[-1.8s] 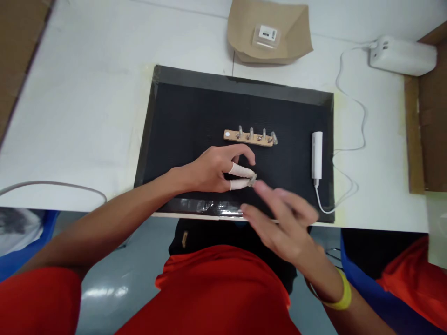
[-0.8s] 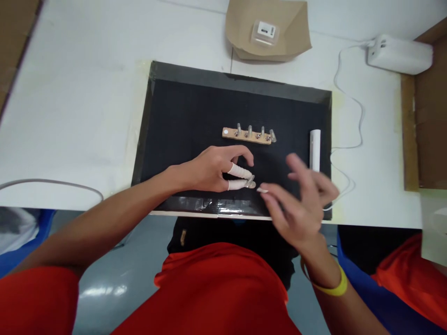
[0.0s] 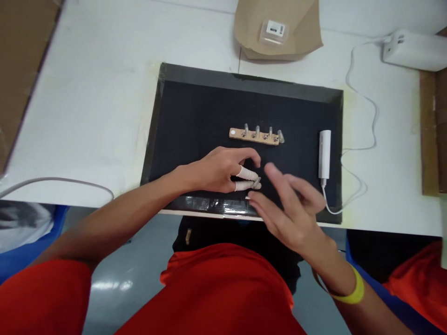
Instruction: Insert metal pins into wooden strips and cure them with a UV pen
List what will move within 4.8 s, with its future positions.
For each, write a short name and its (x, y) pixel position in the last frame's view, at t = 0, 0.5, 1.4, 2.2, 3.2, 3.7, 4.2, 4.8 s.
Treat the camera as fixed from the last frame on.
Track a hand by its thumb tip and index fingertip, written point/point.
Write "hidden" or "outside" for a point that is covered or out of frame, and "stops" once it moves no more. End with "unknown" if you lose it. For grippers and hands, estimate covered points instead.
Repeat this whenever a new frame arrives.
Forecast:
small thin white stick: (249, 197) (284, 173) (296, 175) (260, 199) (274, 188) (276, 181) (255, 194) (255, 192)
right hand: (265, 192)/(262, 187) (273, 185)/(270, 178) (281, 186)/(277, 180) (270, 194)/(267, 190) (272, 192)/(270, 187) (272, 189)/(272, 185) (269, 189)/(267, 186) (266, 190)/(266, 187)

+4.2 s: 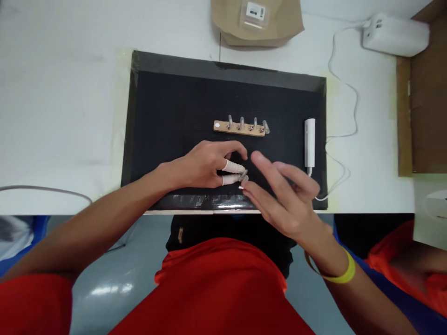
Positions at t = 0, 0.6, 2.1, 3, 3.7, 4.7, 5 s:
metal pin with clear tip: (244, 176) (243, 176) (245, 175) (245, 174) (214, 123) (218, 133) (217, 132)
small thin white stick: (242, 187) (241, 186) (284, 169) (266, 184) (257, 199) (238, 191) (201, 238)
left hand: (241, 175)/(243, 173) (241, 174)/(244, 173) (242, 174)/(247, 176) (245, 176)/(248, 175) (214, 124)/(215, 122) (221, 139)/(217, 131) (217, 137)/(219, 131)
right hand: (255, 182)/(253, 178) (253, 183)/(252, 180) (269, 177)/(265, 172) (272, 188)/(270, 182) (259, 197)/(254, 197) (243, 188)/(234, 190) (200, 239)/(200, 241)

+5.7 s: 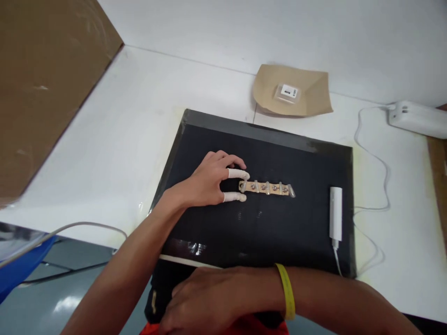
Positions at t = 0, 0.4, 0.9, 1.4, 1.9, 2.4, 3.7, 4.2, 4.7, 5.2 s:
metal pin with clear tip: (254, 185) (254, 185) (254, 185) (254, 185) (254, 185) (254, 185) (260, 188) (262, 198) (279, 250) (280, 256)
small thin white stick: hidden hidden hidden outside (243, 309) (230, 321) outside outside (332, 305) (318, 277)
left hand: (244, 198)/(247, 181) (248, 202)/(250, 175) (256, 202)/(254, 172) (256, 197)/(255, 166) (253, 198)/(253, 170) (255, 196)/(254, 178) (253, 186)/(252, 187) (256, 194)/(254, 195) (274, 242)/(272, 241) (276, 251)/(281, 251)
right hand: outside (189, 324)/(178, 314) outside outside (247, 319)/(228, 309) (232, 334)/(220, 329) outside outside (316, 290)/(324, 296) (308, 267)/(312, 268)

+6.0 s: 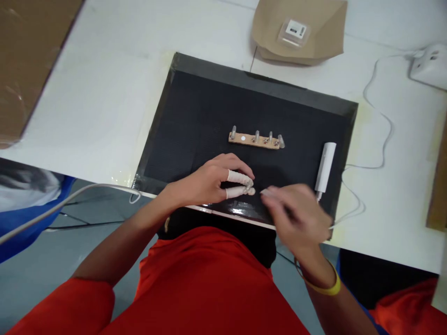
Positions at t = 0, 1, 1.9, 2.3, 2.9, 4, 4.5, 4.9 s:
metal pin with clear tip: (249, 188) (249, 186) (249, 185) (249, 186) (249, 187) (249, 189) (249, 187) (244, 144)
small thin white stick: (267, 193) (287, 187) (249, 201) (295, 189) (279, 193) (242, 198) (241, 204) (293, 190)
left hand: (247, 188)/(252, 190) (248, 188)/(252, 189) (247, 184)/(251, 186) (251, 187)/(252, 188) (251, 189)/(253, 189) (248, 188)/(251, 190) (248, 186)/(253, 189) (245, 145)/(250, 142)
right hand: (266, 195)/(263, 193) (267, 195)/(266, 190) (259, 200)/(255, 197) (279, 193)/(275, 187) (274, 196)/(269, 190) (252, 198)/(250, 196) (249, 202)/(246, 201) (286, 189)/(288, 183)

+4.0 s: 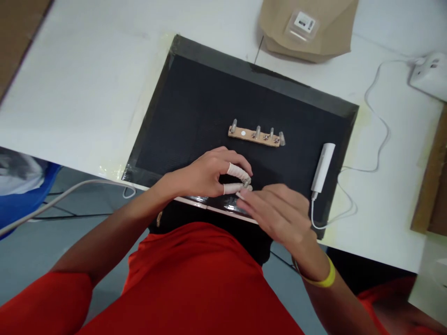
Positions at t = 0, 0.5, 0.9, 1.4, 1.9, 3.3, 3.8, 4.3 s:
metal pin with clear tip: (246, 185) (247, 183) (246, 138) (247, 131) (245, 129) (241, 134) stops
small thin white stick: (240, 195) (238, 201) (291, 189) (283, 192) (281, 191) hidden hidden hidden
left hand: (245, 185)/(248, 187) (245, 183)/(251, 185) (246, 140)/(251, 137) (243, 131)/(245, 133) (245, 134)/(247, 123) (237, 144)/(227, 92) outside (187, 1)/(187, 13)
right hand: (249, 194)/(248, 192) (246, 199)/(243, 197) (284, 187)/(286, 181) (277, 190)/(278, 187) (276, 190)/(275, 187) unknown

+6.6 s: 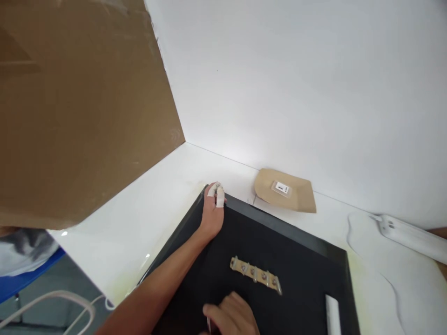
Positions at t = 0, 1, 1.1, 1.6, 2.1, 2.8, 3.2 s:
small thin white stick: (209, 324) hidden hidden outside outside stops
left hand: (220, 185)/(221, 184) (259, 279)/(259, 249) (253, 292)/(257, 256) (253, 277)/(254, 262) (252, 272)/(250, 265) (251, 276)/(253, 262) (251, 277)/(247, 261)
right hand: outside/(202, 308) outside outside outside/(277, 331) outside outside outside

